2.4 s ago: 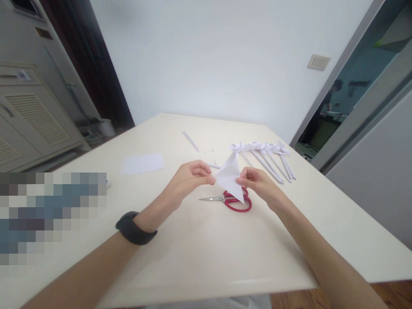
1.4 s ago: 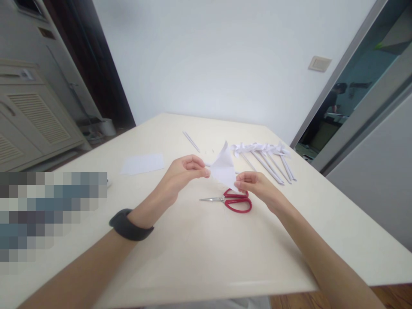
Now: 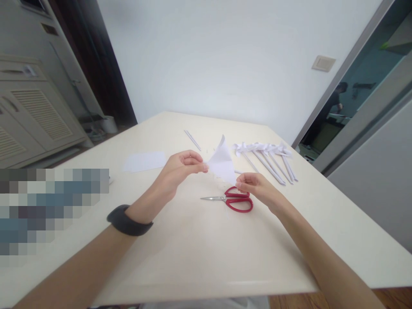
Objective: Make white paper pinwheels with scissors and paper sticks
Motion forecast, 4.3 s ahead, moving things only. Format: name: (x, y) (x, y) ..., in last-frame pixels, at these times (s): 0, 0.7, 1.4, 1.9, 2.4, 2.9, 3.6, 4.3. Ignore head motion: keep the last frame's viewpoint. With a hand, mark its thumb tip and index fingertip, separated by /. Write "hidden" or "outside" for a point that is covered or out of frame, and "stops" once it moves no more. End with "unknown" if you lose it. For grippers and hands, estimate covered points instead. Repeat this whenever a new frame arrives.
white folded paper triangle: (221, 163) (226, 170) (229, 174) (230, 176) (231, 176) (230, 177) stops
left hand: (209, 167)/(203, 163) (213, 172)/(207, 169) (216, 177)/(210, 173) (217, 179)/(212, 174) (217, 180)/(212, 175) stops
right hand: (236, 185)/(240, 190) (237, 180)/(241, 184) (238, 178)/(244, 183) (238, 178)/(244, 183) (239, 177)/(242, 181) (238, 178)/(241, 182) (238, 177)/(244, 183) (240, 174)/(242, 180)

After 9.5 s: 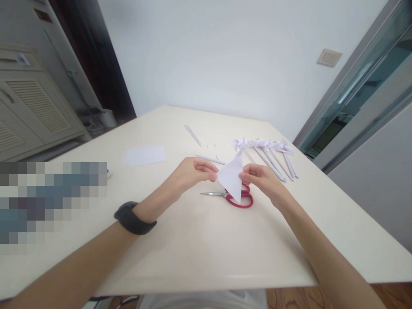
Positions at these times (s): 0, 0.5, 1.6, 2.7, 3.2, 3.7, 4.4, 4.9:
white folded paper triangle: (231, 177) (233, 177) (235, 180) (233, 182) (234, 183) (234, 184) stops
left hand: (216, 178)/(217, 174) (217, 179)/(218, 175) (219, 181)/(220, 178) (218, 183)/(219, 179) (219, 183)/(220, 180) (220, 185)/(221, 182) stops
right hand: (239, 175)/(245, 180) (241, 171)/(246, 176) (244, 168)/(246, 173) (244, 166)/(246, 171) (245, 166)/(247, 171) (246, 165)/(246, 171) (246, 165)/(248, 171) (249, 163)/(251, 170)

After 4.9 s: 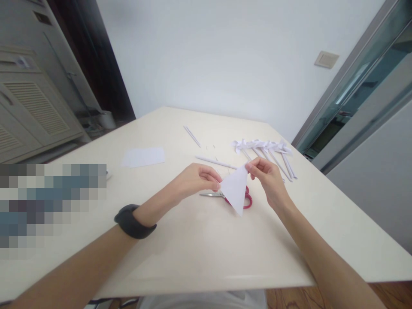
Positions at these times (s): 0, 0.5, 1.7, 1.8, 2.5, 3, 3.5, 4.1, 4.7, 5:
white folded paper triangle: (235, 188) (235, 187) (236, 191) (236, 190) (234, 189) (234, 189) (232, 181) (228, 171) (233, 168) (235, 168)
left hand: (220, 187)/(221, 185) (221, 189)/(222, 185) (220, 190)/(221, 187) (221, 190)/(222, 187) (221, 186)/(222, 182) (221, 187)/(223, 185) (218, 177)/(222, 173) (214, 161)/(218, 157) (232, 179)/(231, 182) (232, 180)/(231, 186)
right hand: (248, 164)/(250, 172) (248, 165)/(249, 170) (250, 167)/(254, 171) (250, 167)/(252, 171) (239, 174)/(238, 179) (249, 165)/(249, 169) (242, 173)/(244, 181) (234, 181)/(231, 180) (233, 178)/(234, 185) (233, 179)/(231, 185)

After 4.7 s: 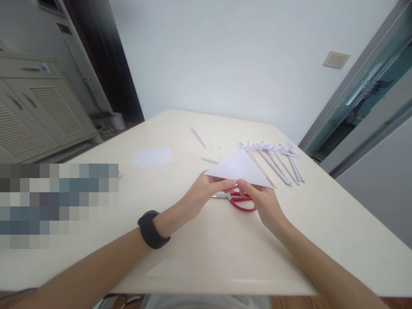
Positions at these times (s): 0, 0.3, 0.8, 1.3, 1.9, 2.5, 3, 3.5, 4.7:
white folded paper triangle: (239, 170) (241, 170) (241, 170) (236, 164) (223, 149) (235, 166) (234, 166) (233, 165) (245, 158)
left hand: (238, 181)/(238, 184) (238, 181)/(237, 188) (237, 181)/(234, 188) (233, 175)/(229, 180) (220, 162)/(218, 167) (235, 177)/(233, 180) (234, 177)/(231, 182) (234, 176)/(232, 180) (228, 169)/(226, 175)
right hand: (240, 180)/(241, 186) (239, 181)/(238, 186) (240, 182)/(237, 189) (243, 177)/(245, 182) (247, 173)/(245, 174) (240, 178)/(238, 179) (238, 179)/(237, 182) (238, 179)/(236, 179) (250, 170)/(252, 179)

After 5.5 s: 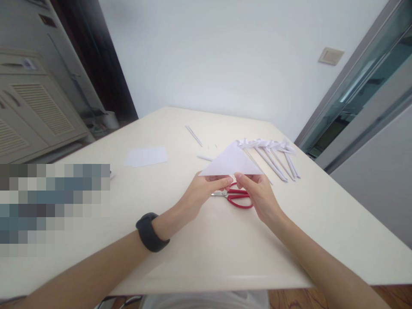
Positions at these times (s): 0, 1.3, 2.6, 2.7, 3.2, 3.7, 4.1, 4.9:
white folded paper triangle: (233, 162) (235, 160) (233, 162) (233, 162) (243, 154) (239, 157) (233, 176) (223, 200)
left hand: (234, 179)/(235, 178) (228, 172)/(228, 170) (232, 176)/(233, 174) (231, 176)/(232, 175) (221, 163)/(218, 166) (227, 170)/(229, 166) (226, 174)/(224, 174) (233, 184)/(232, 180)
right hand: (238, 173)/(234, 177) (240, 171)/(241, 179) (237, 174)/(235, 173) (236, 175)/(235, 173) (245, 169)/(247, 177) (243, 170)/(243, 174) (254, 162)/(251, 158) (237, 181)/(238, 186)

